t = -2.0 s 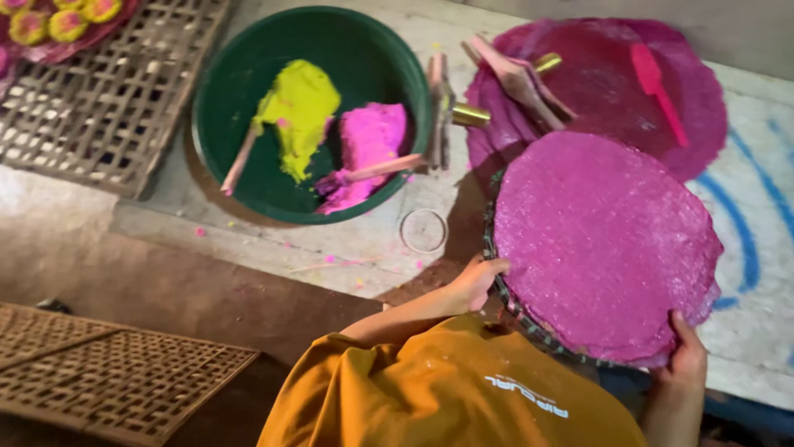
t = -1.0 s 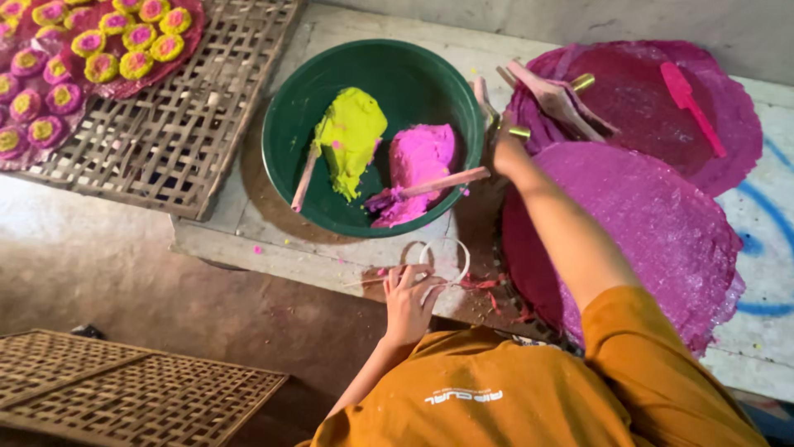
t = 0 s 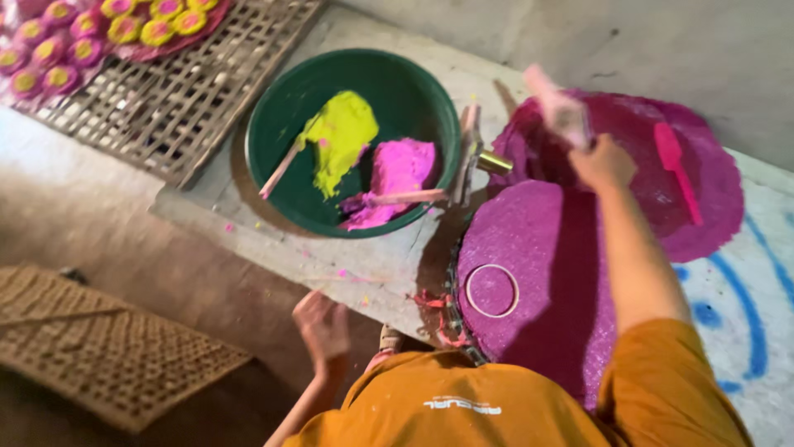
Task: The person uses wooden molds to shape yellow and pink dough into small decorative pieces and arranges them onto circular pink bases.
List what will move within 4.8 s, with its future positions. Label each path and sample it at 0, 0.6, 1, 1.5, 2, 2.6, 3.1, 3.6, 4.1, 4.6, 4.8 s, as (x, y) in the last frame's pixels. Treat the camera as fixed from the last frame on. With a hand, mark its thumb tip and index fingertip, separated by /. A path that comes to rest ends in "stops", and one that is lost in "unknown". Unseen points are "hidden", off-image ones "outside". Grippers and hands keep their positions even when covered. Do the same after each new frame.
pink-stained wooden dough press with brass tube: (561, 112) (477, 136) (389, 363) (285, 215) (275, 153) (234, 184) (242, 180) (233, 181) (245, 175) (270, 179) (285, 186)
pink-stained wooden stick: (399, 199) (399, 199) (399, 199) (399, 199) (371, 166) (373, 177) (407, 122) (401, 175) stops
green plastic basin: (354, 143) (354, 143) (354, 143) (354, 143) (354, 143) (354, 143) (354, 143) (354, 143) (362, 134) (389, 171) (398, 172)
lump of pink dough: (397, 180) (397, 180) (397, 180) (397, 180) (397, 180) (397, 180) (397, 180) (397, 180) (373, 191) (405, 225) (410, 220)
left hand: (344, 310)/(335, 300) (372, 307)/(336, 255) (417, 377)/(439, 349) (289, 275)/(320, 257) (295, 207)/(310, 201) (264, 220)/(265, 204) (272, 216)/(274, 203) (263, 220)/(268, 219) (278, 211)/(277, 202) (316, 199)/(314, 181) (313, 204)/(314, 187)
right hand: (574, 149)/(595, 145) (529, 182)/(518, 184) (464, 349)/(441, 296) (415, 278)/(432, 270) (413, 186)/(399, 153) (409, 190)/(407, 169) (461, 120)/(458, 126) (421, 205)/(417, 188) (361, 238)/(359, 216) (342, 232)/(316, 210) (331, 230)/(314, 204)

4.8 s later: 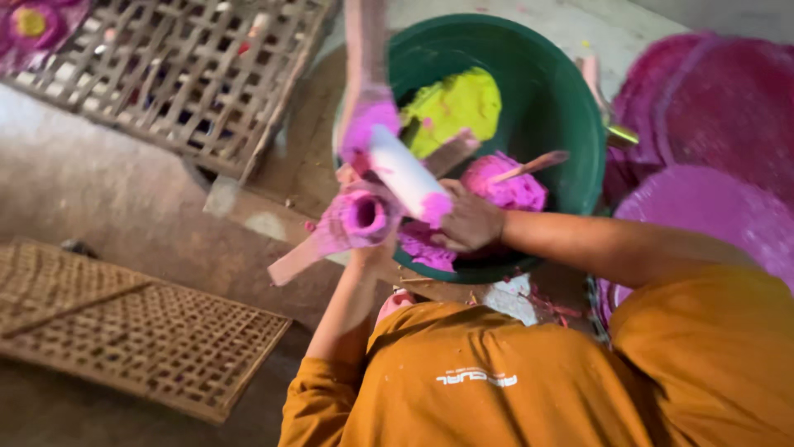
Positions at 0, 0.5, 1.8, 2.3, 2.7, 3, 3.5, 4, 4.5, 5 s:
pink-stained wooden dough press with brass tube: (376, 192) (348, 170) (306, 176) (318, 186) (330, 192) (330, 199) (330, 201) (335, 192) (330, 189) (328, 190)
pink-stained wooden stick: (527, 168) (527, 168) (527, 168) (527, 168) (527, 168) (527, 168) (527, 168) (527, 168) (527, 168) (506, 168)
green plastic basin: (478, 149) (439, 145) stops
red-pink plastic spatula: outside outside (483, 260) (408, 224) (430, 250) (415, 234) (421, 247) (443, 210) (594, 175) (633, 156)
lump of pink dough: (484, 199) (456, 203) (456, 203) (449, 192) (445, 197) (442, 190) (429, 193) (423, 193) (400, 215) (400, 215)
left hand: (391, 198)/(390, 178) (369, 207)/(380, 193) (333, 182)/(315, 166) (348, 207)/(351, 202) (346, 212)/(349, 209) (349, 215)/(352, 212) (347, 214)/(350, 211) (349, 209)/(352, 206) (350, 209)/(353, 206) (350, 208)/(341, 195)
right hand: (432, 243)/(410, 214) outside (552, 267)/(502, 250) (441, 236)/(434, 231) (472, 253)/(473, 249) (446, 239)/(418, 220) (451, 258)/(447, 248) (467, 218)/(474, 214) (608, 225)/(610, 216) (441, 220)/(440, 201)

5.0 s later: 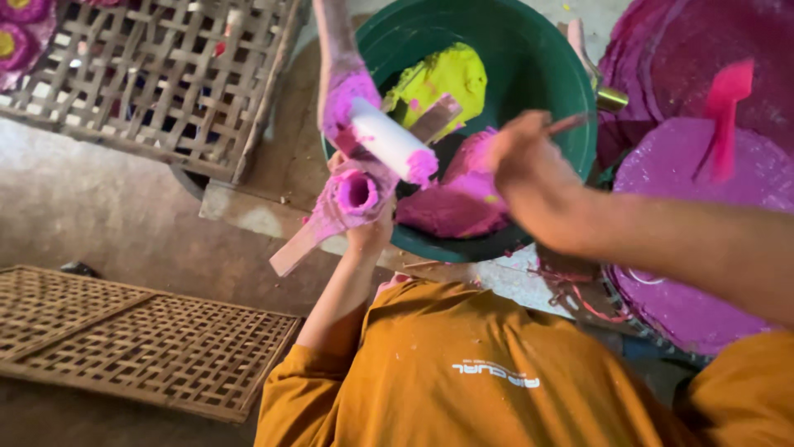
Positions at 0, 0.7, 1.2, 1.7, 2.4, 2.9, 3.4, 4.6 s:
pink-stained wooden dough press with brass tube: (366, 168) (373, 162) (377, 159) (369, 152) (464, 153) (420, 128) (432, 103) (447, 161)
pink-stained wooden stick: (556, 128) (489, 210) (564, 236) (556, 211) (641, 173) (510, 149) (479, 100) (612, 199)
lump of pink dough: (462, 192) (473, 177) (478, 172) (476, 167) (471, 193) stops
left hand: (389, 184)/(380, 171) (398, 179)/(385, 172) (401, 180)/(390, 174) (397, 176)/(378, 161) (456, 176)/(454, 110) (430, 120)/(457, 126) (445, 107)/(414, 43) (460, 178)/(469, 116)
right hand: (491, 188)/(489, 168) (494, 226)/(472, 208) (483, 236)/(467, 206) (473, 213)/(468, 200) (602, 197)/(559, 161) (569, 207)/(544, 183) (511, 183)/(506, 139) (497, 209)/(490, 187)

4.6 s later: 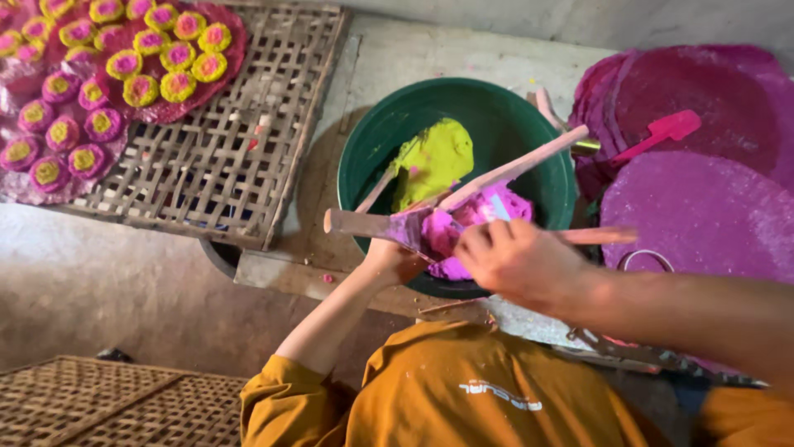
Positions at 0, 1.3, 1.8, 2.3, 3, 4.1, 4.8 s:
pink-stained wooden dough press with brass tube: (440, 221) (443, 207) (409, 175) (404, 157) (702, 351) (793, 342) (732, 294)
pink-stained wooden stick: (571, 236) (595, 242) (453, 226) (456, 241) (471, 288) stops
left hand: (454, 234)/(453, 183) (450, 223)/(441, 176) (421, 189)/(391, 139) (412, 169)/(399, 137) (627, 378)/(651, 335) (711, 292)/(765, 208) (638, 205)/(665, 202)
right hand: (483, 256)/(474, 238) (494, 237)/(487, 218) (486, 261)/(476, 226) (492, 285)/(486, 256) outside outside/(768, 392) outside/(780, 339)

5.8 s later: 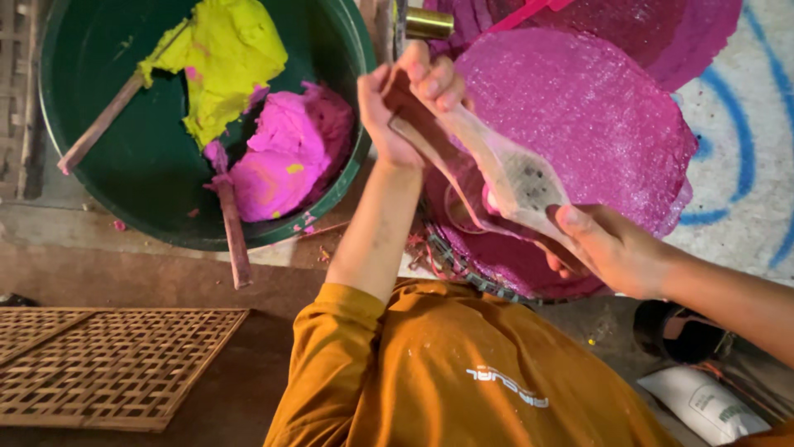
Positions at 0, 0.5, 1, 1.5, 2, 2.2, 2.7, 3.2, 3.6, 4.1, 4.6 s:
round tray with pink mat: (558, 161) (558, 161) (558, 161) (558, 161) (558, 161) (558, 161) (558, 161) (558, 161) (558, 161) (519, 172) (566, 172)
white ring mold: (471, 205) (468, 199) (480, 130) (481, 143) (481, 143) (481, 143) (481, 143) (481, 143) (496, 149) (517, 176) (517, 176)
pink-stained wooden dough press with brass tube: (506, 180) (670, 187) (725, 198) (568, 165) (523, 116) (540, 107) (507, 109) (589, 53) (695, 117) (785, 222) (757, 204)
left hand: (384, 70)/(411, 83) (470, 223)/(466, 138) (478, 173)/(475, 76) (447, 19)/(562, 15) (393, 7)/(437, 17) (421, 5)/(452, 17) outside/(427, 20) (458, 32)/(492, 31) (496, 177)/(477, 92) (445, 76)/(446, 61) (443, 195)/(448, 150)
right hand: (562, 209)/(555, 257) (780, 239)/(644, 250) outside/(646, 249) (628, 180)/(585, 218) (581, 122)/(577, 194) (596, 115)/(596, 178) (565, 120)/(564, 182) (653, 90)/(606, 135) (736, 199)/(632, 183) (772, 307)/(682, 256) (761, 290)/(668, 240)

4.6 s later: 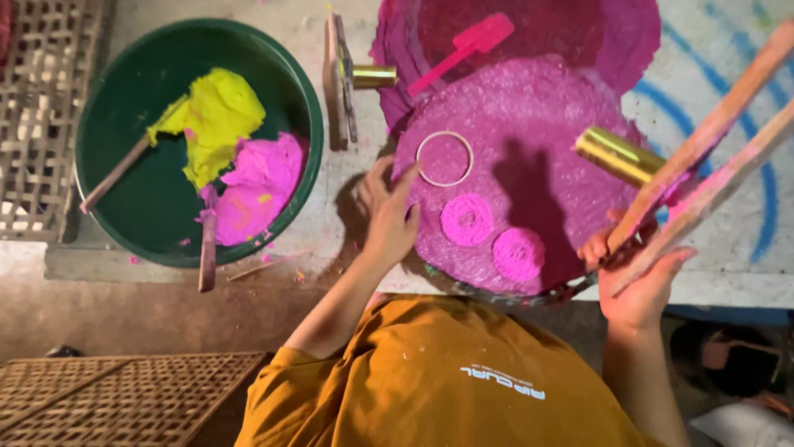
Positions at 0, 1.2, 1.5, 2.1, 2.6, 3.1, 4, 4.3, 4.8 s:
white ring mold: (444, 159) (444, 159) (444, 159) (444, 159) (445, 177) (479, 132) (502, 128) stops
pink-stained wooden dough press with brass tube: (682, 180) (460, 154) (471, 138) (498, 138) (591, 148) (688, 182) outside (344, 444) (116, 238)
left hand: (412, 208)/(409, 167) (367, 98)/(378, 109) (381, 79)/(394, 93) (409, 74)/(424, 86) (449, 209)/(435, 135) (474, 169)/(469, 86) (432, 442)/(470, 414) (318, 428)/(327, 380) (144, 303)/(161, 275)
right hand: (701, 258)/(618, 226) (506, 156)/(531, 204) (515, 139)/(524, 159) (543, 143)/(557, 178) (641, 211)/(584, 221) (713, 263)/(635, 256) outside/(523, 429) outside/(443, 417) (122, 140)/(31, 120)

